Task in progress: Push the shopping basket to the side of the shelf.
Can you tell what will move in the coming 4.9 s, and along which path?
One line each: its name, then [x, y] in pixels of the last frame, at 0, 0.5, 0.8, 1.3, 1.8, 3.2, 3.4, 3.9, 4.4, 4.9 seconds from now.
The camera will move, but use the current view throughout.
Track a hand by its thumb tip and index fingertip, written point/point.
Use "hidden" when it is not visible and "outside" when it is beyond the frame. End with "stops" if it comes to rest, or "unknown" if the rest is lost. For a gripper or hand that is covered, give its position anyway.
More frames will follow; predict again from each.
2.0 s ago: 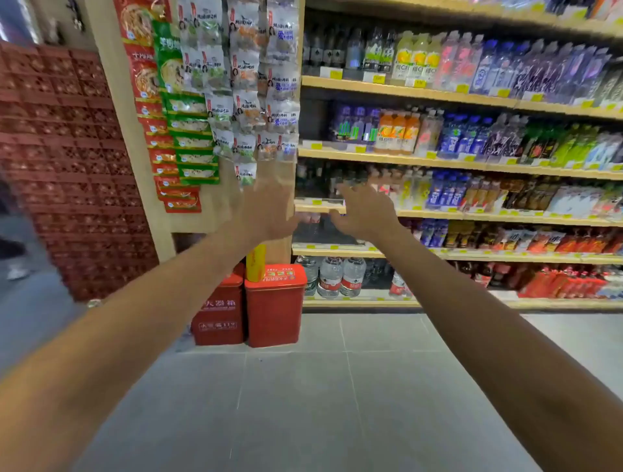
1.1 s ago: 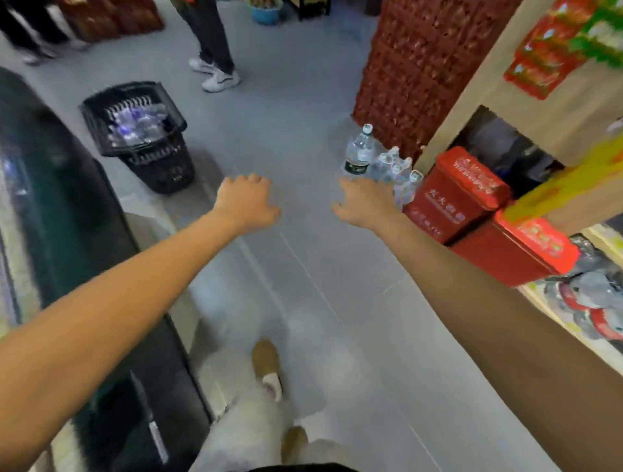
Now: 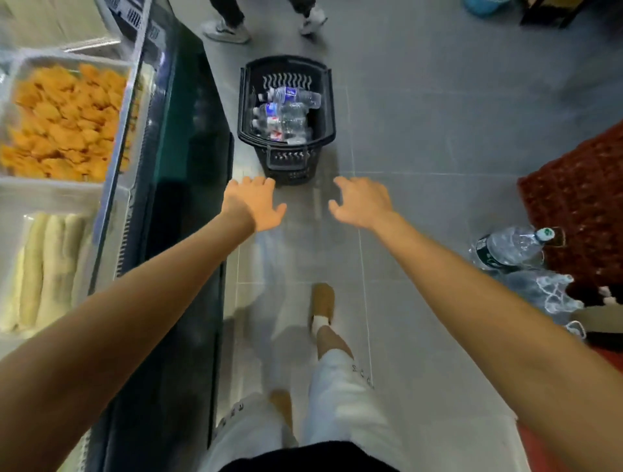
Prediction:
black plastic shopping basket: [287, 115] [287, 115] [287, 115] [287, 115] [288, 117] [312, 116] [330, 110] [387, 142] [434, 209] [461, 254]
left hand: [283, 204]/[267, 186] [284, 107]/[270, 101] [277, 78]/[265, 72] [269, 80]/[260, 74] [260, 90]/[242, 81] [282, 73]/[273, 65] [308, 57]/[301, 48] [397, 73]/[397, 63] [484, 150]/[491, 144] [537, 219]/[545, 217]
right hand: [331, 200]/[340, 183] [319, 100]/[324, 96] [314, 73]/[318, 72] [311, 79]/[316, 78] [318, 96]/[331, 84] [356, 96]/[374, 88] [378, 99]/[400, 94] [438, 152]/[466, 160] [473, 237]/[496, 252] [487, 285]/[501, 311]

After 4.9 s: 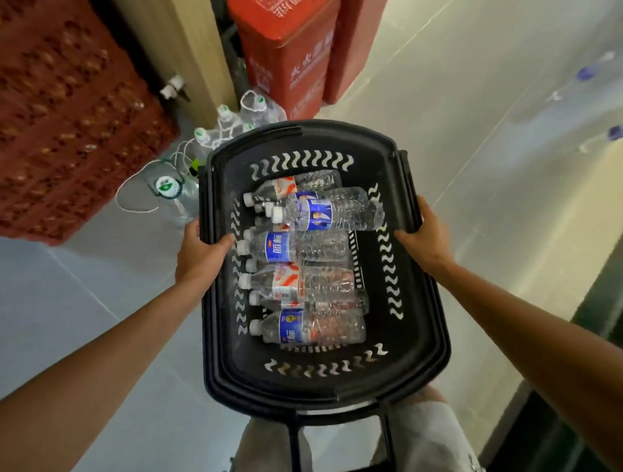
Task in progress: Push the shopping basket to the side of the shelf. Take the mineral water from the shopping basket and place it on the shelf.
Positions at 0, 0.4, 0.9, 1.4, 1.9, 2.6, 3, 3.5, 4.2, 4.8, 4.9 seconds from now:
black plastic shopping basket: [322, 269] [358, 219] [419, 152] [449, 93] [446, 71] [431, 65] [423, 64] [428, 56] stops
blue-label water bottle: [296, 246] [296, 246] [296, 246] [296, 246] [296, 246] [296, 246] [296, 246] [296, 246] [423, 47] [414, 66] [414, 67]
blue-label water bottle: [329, 214] [329, 214] [329, 214] [329, 214] [329, 214] [329, 214] [329, 214] [329, 214] [447, 46] [441, 59] [443, 56]
left hand: [232, 232]/[206, 220] [289, 170]/[263, 161] [369, 97]/[343, 87] [412, 34]/[392, 27] [415, 20]/[396, 14] [403, 24]/[388, 11] [401, 22]/[389, 4] [414, 25]/[404, 6] [432, 40]/[405, 50] [415, 53]/[391, 63] [416, 55]/[391, 62]
right hand: [393, 231]/[409, 197] [421, 189]/[436, 166] [487, 139]/[506, 118] [516, 85]/[537, 69] [507, 63]/[522, 53] [484, 57]/[498, 47] [478, 65]/[495, 56] [471, 52]/[488, 51] [444, 43]/[445, 37] [435, 59]/[435, 53] [436, 56]/[436, 53]

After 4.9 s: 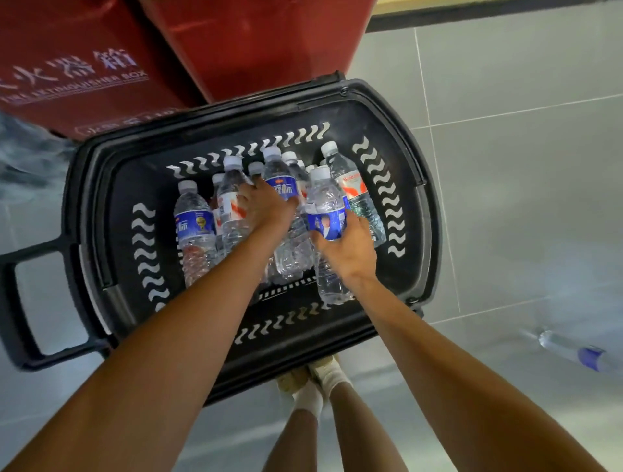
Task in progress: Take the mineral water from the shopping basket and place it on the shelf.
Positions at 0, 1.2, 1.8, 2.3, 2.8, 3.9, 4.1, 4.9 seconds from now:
blue-label water bottle: [285, 212] hidden hidden hidden hidden outside outside outside
blue-label water bottle: [329, 236] hidden hidden hidden hidden outside outside outside

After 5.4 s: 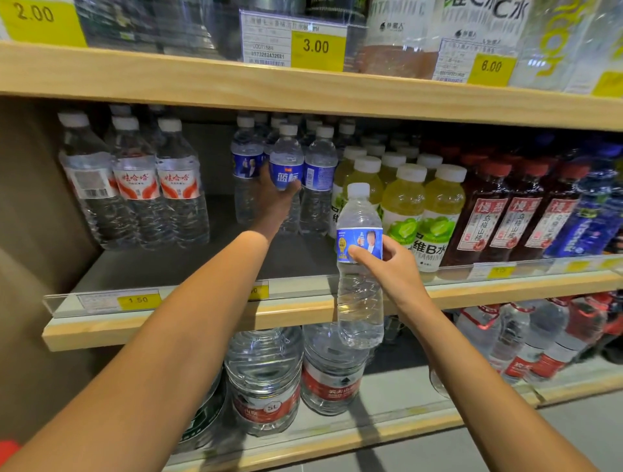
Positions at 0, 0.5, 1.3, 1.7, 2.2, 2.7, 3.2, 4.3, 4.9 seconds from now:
blue-label water bottle: [359, 268] [346, 269] [253, 209] [237, 200] [239, 191] [243, 183] [250, 185] stops
left hand: [301, 181]/[271, 162] [310, 196]/[311, 202] [253, 165]/[246, 168] [251, 213]/[231, 189] [255, 204]/[233, 181] [258, 197]/[240, 174] [258, 216]/[242, 193] [239, 318]/[200, 289] unknown
right hand: [349, 246]/[356, 238] [333, 248]/[339, 238] [253, 225]/[257, 216] [238, 225]/[249, 209] [247, 215]/[259, 209] [259, 223]/[262, 196] [270, 218]/[270, 209] [299, 293]/[315, 283] unknown

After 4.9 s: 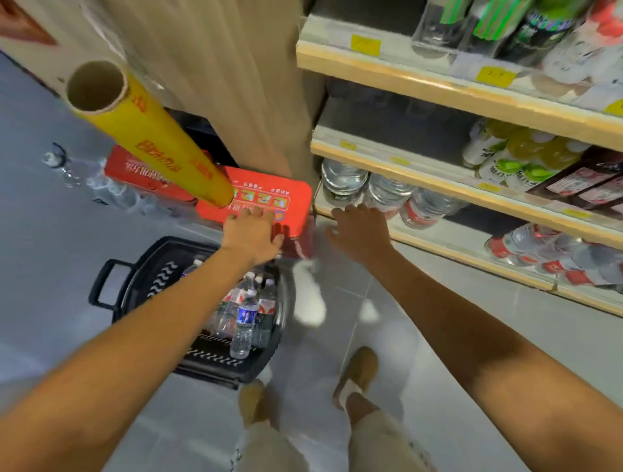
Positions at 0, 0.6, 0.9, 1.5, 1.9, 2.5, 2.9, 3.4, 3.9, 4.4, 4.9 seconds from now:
blue-label water bottle: [192, 272] [192, 272] [192, 272] [192, 272] [185, 290] [170, 300] [150, 305] [196, 319] [342, 282] [394, 197] [414, 179]
blue-label water bottle: [244, 325] [244, 325] [244, 325] [244, 325] [233, 305] [223, 312] [206, 323] [273, 337] [407, 289] [444, 218] [452, 189]
left hand: [281, 233]/[267, 212] [191, 306]/[194, 288] [211, 321]/[214, 303] [189, 299]/[186, 283] [190, 291]/[178, 272] [175, 303]/[167, 279] [155, 310]/[150, 280] [209, 328]/[204, 290] [364, 286]/[340, 247] [411, 200]/[385, 178] [423, 176]/[409, 161]
right hand: [328, 221]/[337, 211] [218, 302]/[230, 295] [233, 317]/[251, 308] [230, 315]/[254, 302] [217, 306]/[234, 284] [206, 306]/[227, 287] [182, 314]/[213, 296] [249, 327]/[284, 310] [394, 277]/[420, 265] [436, 207]/[456, 194] [443, 182]/[478, 165]

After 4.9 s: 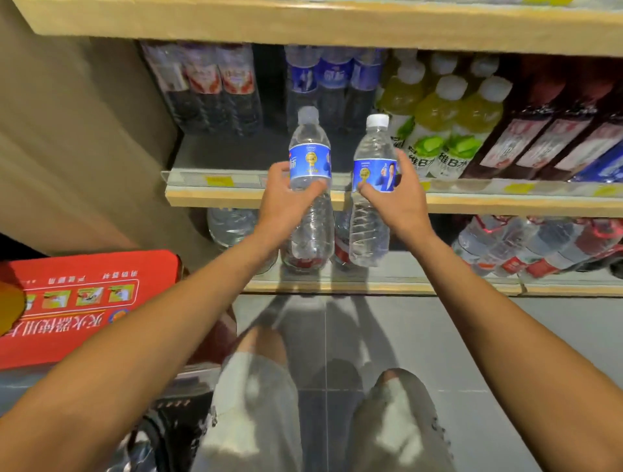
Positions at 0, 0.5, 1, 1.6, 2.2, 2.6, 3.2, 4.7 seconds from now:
blue-label water bottle: [311, 183] [329, 171] [350, 133] [363, 111] [364, 102] stops
blue-label water bottle: [373, 192] [387, 193] [398, 189] [401, 189] [400, 192] [380, 188] [327, 141] [329, 110]
left hand: [325, 183]/[298, 169] [342, 167]/[315, 146] [370, 128]/[337, 110] [376, 116]/[353, 88] [375, 114]/[351, 82] [347, 120]/[345, 109] [326, 123]/[316, 106] [329, 136]/[316, 126]
right hand: [356, 184]/[391, 151] [373, 186]/[404, 149] [385, 179]/[425, 142] [393, 178]/[429, 141] [385, 183]/[423, 143] [370, 178]/[409, 140] [319, 141]/[335, 119] [334, 145]/[334, 130]

